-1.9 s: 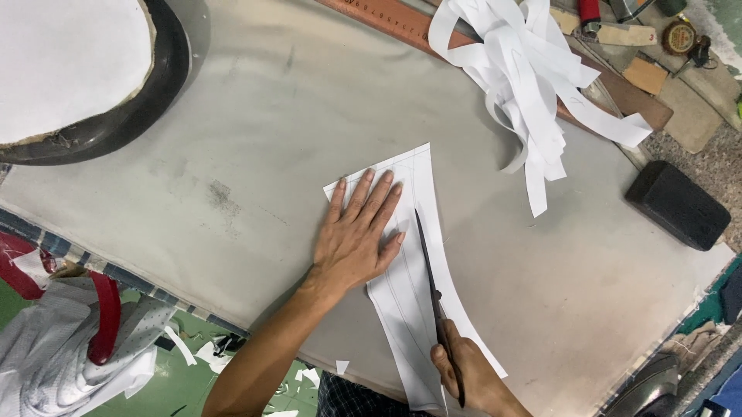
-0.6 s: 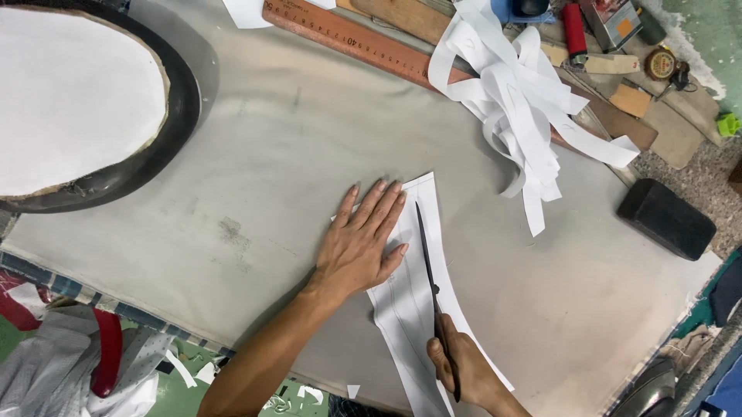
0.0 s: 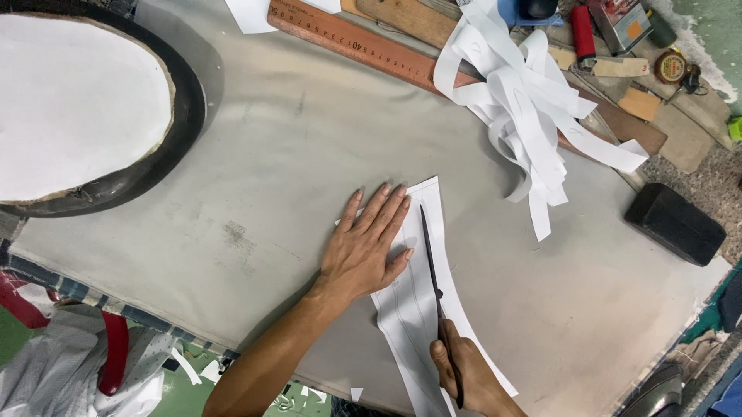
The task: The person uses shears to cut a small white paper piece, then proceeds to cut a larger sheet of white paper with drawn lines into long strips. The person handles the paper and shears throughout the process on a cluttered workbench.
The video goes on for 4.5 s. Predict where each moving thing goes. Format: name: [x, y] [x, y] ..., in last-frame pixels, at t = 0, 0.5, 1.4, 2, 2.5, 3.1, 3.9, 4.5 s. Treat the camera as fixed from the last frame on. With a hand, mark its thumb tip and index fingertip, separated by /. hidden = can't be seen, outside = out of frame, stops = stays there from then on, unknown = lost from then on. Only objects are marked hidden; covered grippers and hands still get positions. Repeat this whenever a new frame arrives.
large dark metal shears: [438, 297] [441, 297] [526, 340] [555, 384] outside [542, 358] [547, 380] [550, 370]
white paper sheet with drawn lines: [409, 301] [412, 301] [383, 292] [373, 250] [373, 250] [380, 294] [304, 269] [304, 269]
long curved white paper strip: hidden hidden [446, 285] [433, 236] [563, 399] [502, 308] [495, 299] [437, 257]
left hand: [411, 248]/[408, 197] [411, 248]/[409, 197] [375, 222]/[360, 158] [465, 368]/[504, 361] outside [454, 261]/[405, 218] [475, 286]/[479, 241] [467, 315]/[478, 275]
right hand: [433, 339]/[434, 349] [437, 343]/[445, 360] [514, 388]/[506, 371] outside/[523, 404] outside [510, 392]/[516, 381] [521, 408]/[530, 394] [520, 400]/[527, 390]

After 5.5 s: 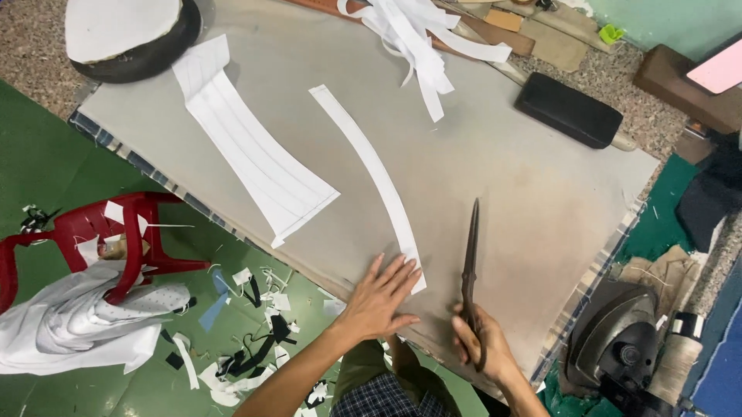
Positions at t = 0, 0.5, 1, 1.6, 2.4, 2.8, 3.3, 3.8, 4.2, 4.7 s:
large dark metal shears: [468, 278] [470, 365] [442, 351] [438, 368] [432, 355] [435, 355] [436, 353] [437, 352] stops
long curved white paper strip: [383, 180] [382, 179] [381, 175] [391, 195] [390, 198] stops
left hand: [420, 314]/[419, 265] [413, 247]/[410, 207] [394, 312]/[399, 305] [416, 298]/[422, 301] stops
right hand: [453, 320]/[451, 313] [469, 409]/[467, 400] [444, 394]/[434, 389] [447, 400]/[430, 396] [440, 383]/[417, 389] [439, 380]/[417, 389] [426, 398]/[424, 392] [431, 391]/[427, 390] [434, 387]/[428, 388] [438, 385]/[434, 393]

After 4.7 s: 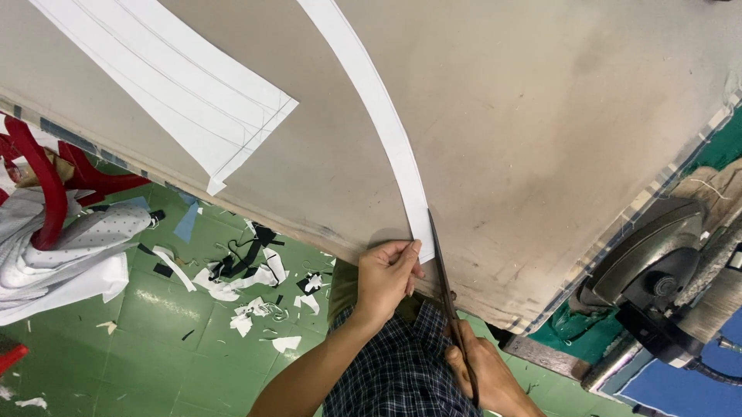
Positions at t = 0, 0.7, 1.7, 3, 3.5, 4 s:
large dark metal shears: [448, 297] [447, 278] [439, 267] [437, 244] [434, 234] [440, 234]
long curved white paper strip: [383, 112] [374, 101] [363, 82] [350, 67] stops
left hand: [419, 247]/[425, 250] [419, 247]/[424, 256] [409, 226]/[399, 168] [399, 204]/[387, 141] stops
right hand: [445, 345]/[438, 341] [449, 331]/[439, 317] [449, 295]/[447, 337] [434, 293]/[431, 287] [428, 282]/[433, 280] [437, 281]/[442, 286]

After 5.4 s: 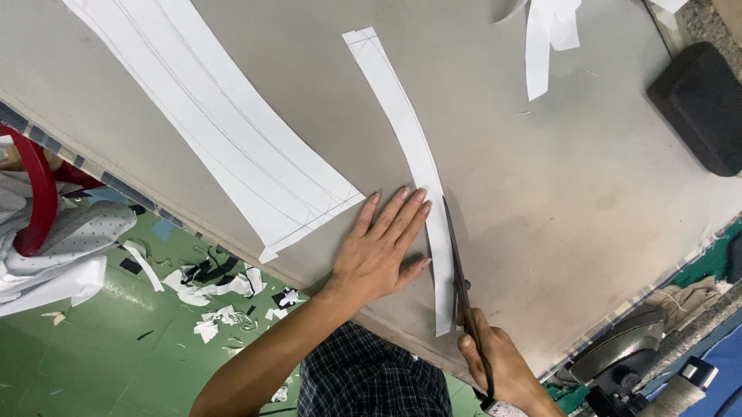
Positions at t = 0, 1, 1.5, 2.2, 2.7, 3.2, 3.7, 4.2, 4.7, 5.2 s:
large dark metal shears: [461, 287] [460, 261] [458, 255] [462, 256] [458, 235] [452, 224] [457, 225] [459, 221] [446, 192] [444, 188]
long curved white paper strip: [424, 174] [427, 177] [424, 175] [424, 175] [422, 179] [419, 176] [421, 176] [421, 176] [414, 172] [410, 169]
left hand: [431, 258]/[430, 201] [425, 223]/[423, 162] [424, 221]/[421, 161] [424, 223]/[420, 161] [412, 187]/[401, 121] [411, 187]/[402, 122] [412, 187]/[401, 121] [397, 159]/[381, 88] [387, 143]/[375, 72] [387, 140]/[371, 68]
right hand: [459, 334]/[454, 326] [458, 312]/[454, 308] [454, 304]/[455, 302] [462, 304]/[464, 304] [462, 288]/[461, 287] [452, 274]/[450, 266] [456, 273]/[458, 273] [469, 274]/[461, 272] [447, 244]/[449, 247] [446, 238]/[446, 238]

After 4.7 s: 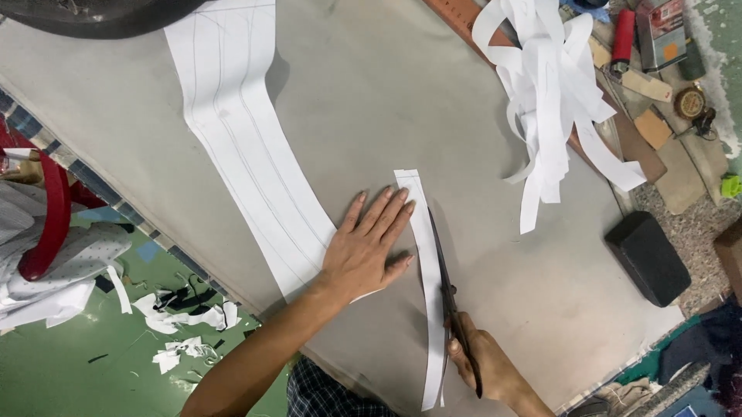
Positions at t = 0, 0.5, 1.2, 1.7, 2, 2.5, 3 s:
large dark metal shears: [449, 292] [448, 289] [451, 289] [452, 281] [445, 268] [443, 260] [447, 259]
left hand: [412, 255]/[413, 202] [413, 254]/[411, 200] [414, 253]/[411, 200] [412, 242]/[406, 184] stops
right hand: [448, 341]/[446, 338] [448, 336]/[443, 329] [451, 334]/[450, 331] [457, 330]/[451, 326] [446, 315]/[443, 310] [442, 304]/[440, 297] [447, 303]/[449, 301]

